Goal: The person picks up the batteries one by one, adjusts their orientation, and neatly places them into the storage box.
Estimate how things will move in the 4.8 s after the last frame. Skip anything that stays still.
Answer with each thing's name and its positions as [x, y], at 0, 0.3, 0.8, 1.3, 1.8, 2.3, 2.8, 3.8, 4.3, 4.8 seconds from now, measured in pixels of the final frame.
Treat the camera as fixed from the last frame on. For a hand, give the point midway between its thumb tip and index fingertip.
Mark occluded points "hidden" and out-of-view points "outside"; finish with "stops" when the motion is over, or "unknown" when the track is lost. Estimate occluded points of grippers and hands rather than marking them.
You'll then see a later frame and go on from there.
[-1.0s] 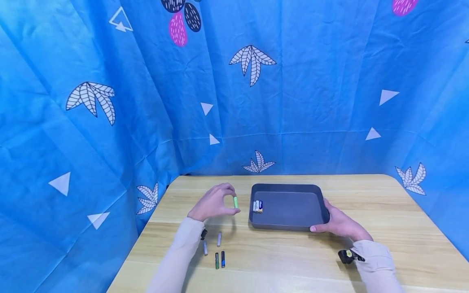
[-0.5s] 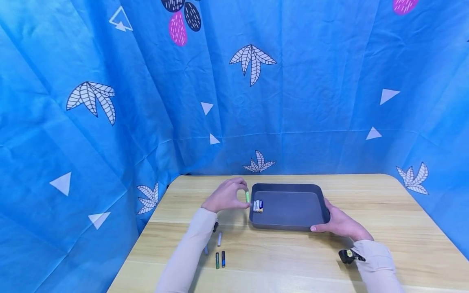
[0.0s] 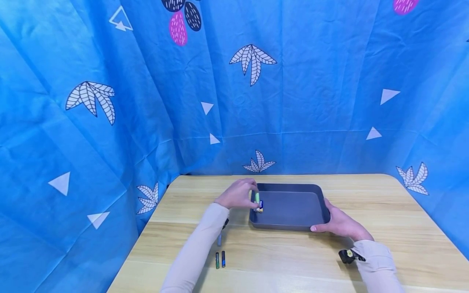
light green battery: [257, 198] [262, 200] [264, 203] stops
left hand: [256, 201] [260, 203] [262, 206] [263, 208] [263, 209] [254, 197] [226, 215] [217, 243] [216, 244] [218, 234]

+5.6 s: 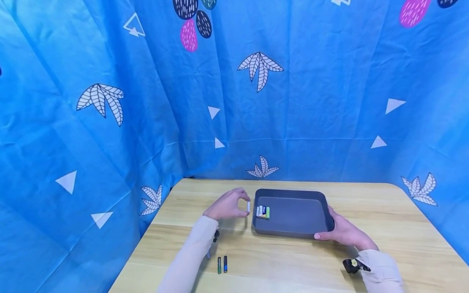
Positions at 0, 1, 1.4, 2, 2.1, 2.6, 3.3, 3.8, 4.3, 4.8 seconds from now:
white battery: [248, 207] [271, 209] [272, 212] stops
left hand: [247, 209] [268, 212] [269, 215] [269, 215] [269, 215] [269, 214] [236, 206] [215, 228] [209, 248] [206, 255]

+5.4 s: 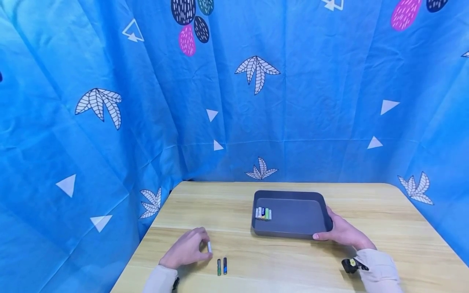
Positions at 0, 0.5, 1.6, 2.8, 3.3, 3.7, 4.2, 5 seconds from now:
white battery: [210, 247] [225, 229] [260, 209] [272, 214] stops
left hand: [207, 252] [224, 233] [258, 212] [270, 217] [271, 217] [270, 216] [258, 205] [229, 229]

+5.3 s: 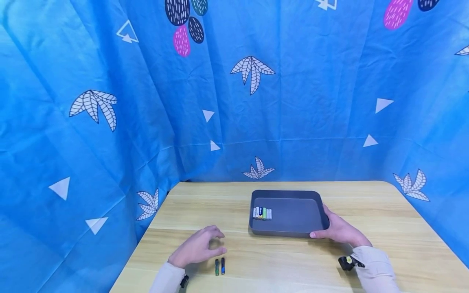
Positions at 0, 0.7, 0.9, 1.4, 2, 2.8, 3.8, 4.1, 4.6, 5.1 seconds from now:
black and blue battery: [223, 265] [223, 264] [223, 264] [223, 262] [227, 247] [238, 225] [258, 206] [263, 205] [269, 210] [272, 212]
left hand: [222, 246] [222, 269] [221, 270] [222, 267] [225, 251] [236, 229] [256, 209] [261, 208] [267, 213] [270, 216]

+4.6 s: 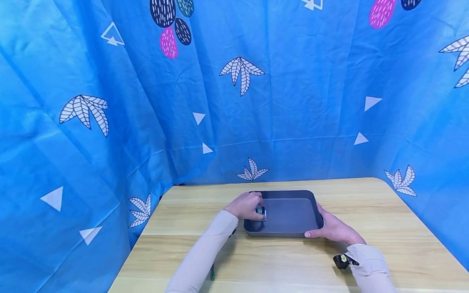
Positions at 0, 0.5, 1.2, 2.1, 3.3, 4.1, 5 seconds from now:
black and dark green battery: [213, 273] [213, 273] [213, 273] [213, 273] [213, 273] [211, 271] [220, 248]
left hand: [261, 215] [265, 217] [266, 217] [259, 209] [215, 245] [210, 274] [218, 252]

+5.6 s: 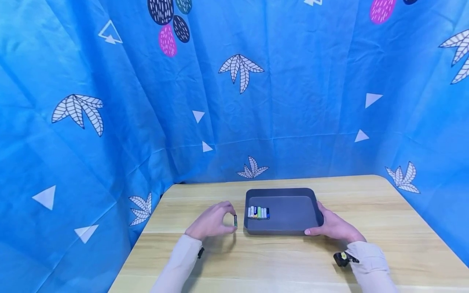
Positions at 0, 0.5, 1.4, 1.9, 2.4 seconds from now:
black and dark green battery: [235, 221] [248, 207] [266, 209] [270, 211] [271, 213]
left hand: [233, 223] [246, 209] [264, 210] [267, 213] [269, 214]

